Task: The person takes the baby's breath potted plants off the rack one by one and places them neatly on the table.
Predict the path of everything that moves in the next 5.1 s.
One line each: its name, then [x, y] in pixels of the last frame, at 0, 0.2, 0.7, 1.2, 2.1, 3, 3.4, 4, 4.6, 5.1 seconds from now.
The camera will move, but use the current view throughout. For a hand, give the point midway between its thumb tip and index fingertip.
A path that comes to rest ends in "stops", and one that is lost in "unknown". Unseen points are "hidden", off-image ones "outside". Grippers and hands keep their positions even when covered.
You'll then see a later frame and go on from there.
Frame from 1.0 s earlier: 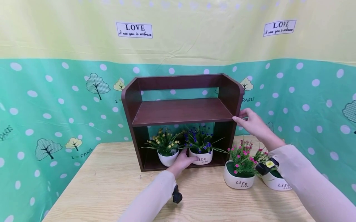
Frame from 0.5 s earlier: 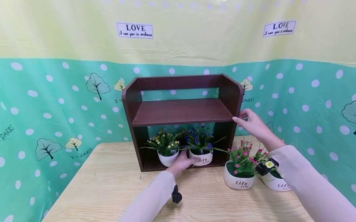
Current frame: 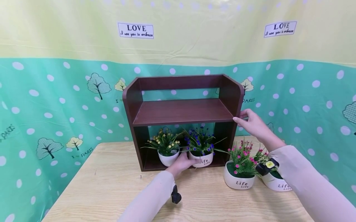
white pot with blue flowers: [201, 152] [201, 152] [202, 158] [201, 166] [203, 172] stops
left hand: [194, 153] [193, 153] [192, 158] [192, 167] [191, 173] [186, 172] [176, 170] [160, 166] [155, 160] [161, 154]

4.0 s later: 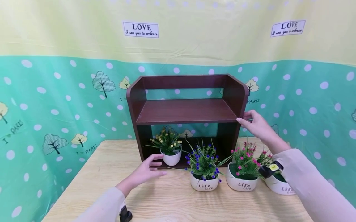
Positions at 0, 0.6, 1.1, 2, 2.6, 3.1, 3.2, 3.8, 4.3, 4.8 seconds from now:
white pot with yellow flowers: [170, 149] [170, 149] [170, 149] [170, 149] [168, 151] [166, 154] [165, 154] [159, 161] [160, 170] [158, 173]
left hand: [162, 165] [158, 159] [164, 154] [166, 151] [163, 153] [161, 157] [160, 157] [153, 164] [154, 173] [152, 176]

